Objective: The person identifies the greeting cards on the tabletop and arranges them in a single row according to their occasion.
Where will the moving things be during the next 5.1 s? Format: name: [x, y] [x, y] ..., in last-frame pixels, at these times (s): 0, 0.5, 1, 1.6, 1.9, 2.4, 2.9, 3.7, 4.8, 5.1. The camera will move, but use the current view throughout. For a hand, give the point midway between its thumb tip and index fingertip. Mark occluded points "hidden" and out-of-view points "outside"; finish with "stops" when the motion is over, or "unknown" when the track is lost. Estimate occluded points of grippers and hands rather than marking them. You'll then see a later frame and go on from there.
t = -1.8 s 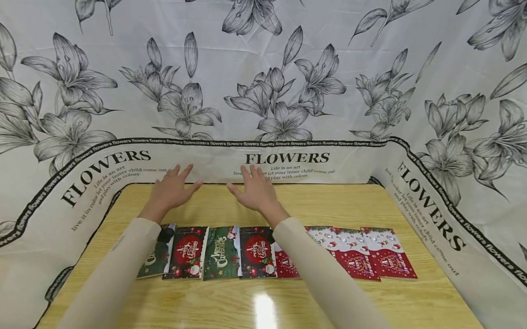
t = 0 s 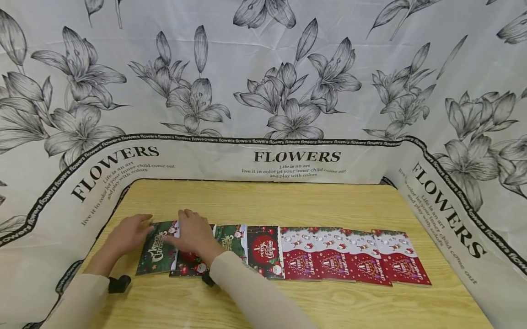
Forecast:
right hand: [181, 223] [181, 229] [182, 232] [182, 233] [181, 232] [187, 224] [184, 221] [186, 220] [189, 216] [191, 211]

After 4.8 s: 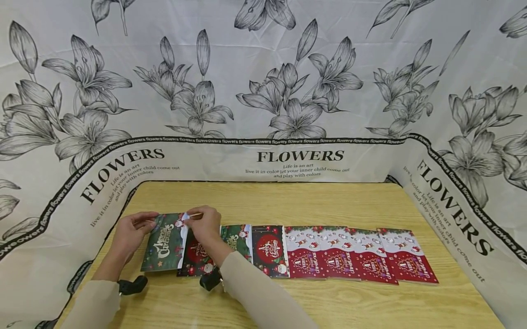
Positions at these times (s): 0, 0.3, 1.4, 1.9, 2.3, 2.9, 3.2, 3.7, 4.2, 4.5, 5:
green Christmas card: [166, 241] [168, 237] [180, 221] [177, 210] [179, 195] [181, 194] [180, 195] [180, 196] [180, 198] stops
left hand: [166, 218] [166, 219] [169, 235] [166, 224] [169, 209] [170, 205] [170, 205] [170, 207] [170, 209] stops
right hand: [194, 216] [196, 212] [208, 199] [202, 202] [199, 204] [198, 206] [198, 205] [198, 206] [197, 208] stops

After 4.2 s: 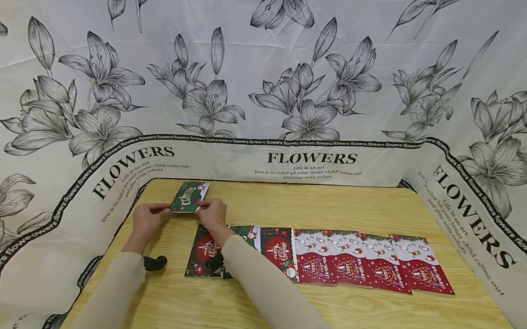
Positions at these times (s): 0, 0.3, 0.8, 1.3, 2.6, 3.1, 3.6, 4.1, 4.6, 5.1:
left hand: [179, 207] [179, 208] [179, 210] [179, 211] [182, 212] [181, 210] [193, 201] [230, 206] [246, 218] [245, 224]
right hand: [206, 207] [207, 208] [204, 210] [203, 210] [201, 212] [204, 207] [225, 197] [261, 201] [268, 214] [267, 226]

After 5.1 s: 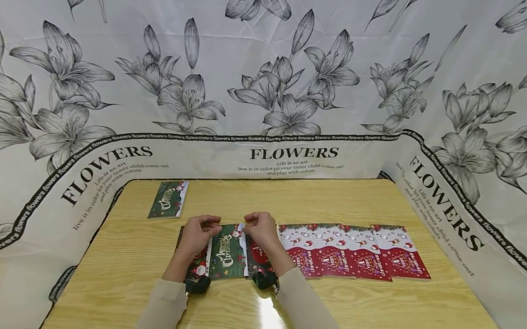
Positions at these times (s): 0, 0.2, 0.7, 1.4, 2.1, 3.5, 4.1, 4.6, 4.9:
green Christmas card: [228, 251] [228, 251] [223, 252] [223, 253] [224, 247] [223, 239] [228, 233] [235, 221] [235, 216]
right hand: [251, 223] [251, 225] [250, 225] [250, 222] [257, 215] [256, 212] [258, 209] [269, 201] [269, 200]

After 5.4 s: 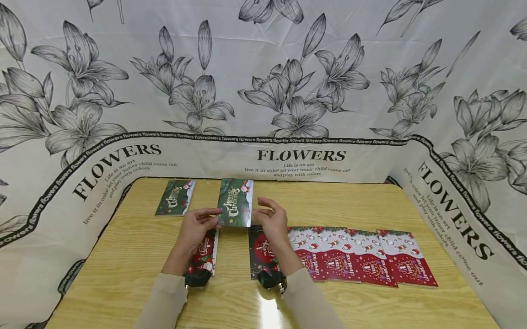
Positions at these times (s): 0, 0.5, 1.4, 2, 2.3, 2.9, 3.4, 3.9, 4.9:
green Christmas card: [235, 203] [231, 201] [231, 202] [220, 199] [214, 195] [203, 194] [202, 196] stops
left hand: [229, 214] [224, 211] [224, 212] [211, 209] [205, 206] [195, 202] [194, 204] stops
right hand: [264, 204] [255, 211] [253, 214] [242, 210] [234, 206] [224, 204] [221, 206] stops

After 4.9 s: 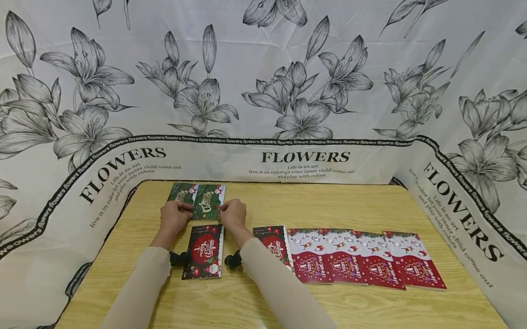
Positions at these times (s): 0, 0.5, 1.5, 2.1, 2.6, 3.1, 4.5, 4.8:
left hand: [201, 210] [201, 210] [201, 211] [201, 208] [201, 222] [200, 228] stops
right hand: [228, 211] [229, 211] [230, 212] [229, 212] [232, 217] [231, 224] stops

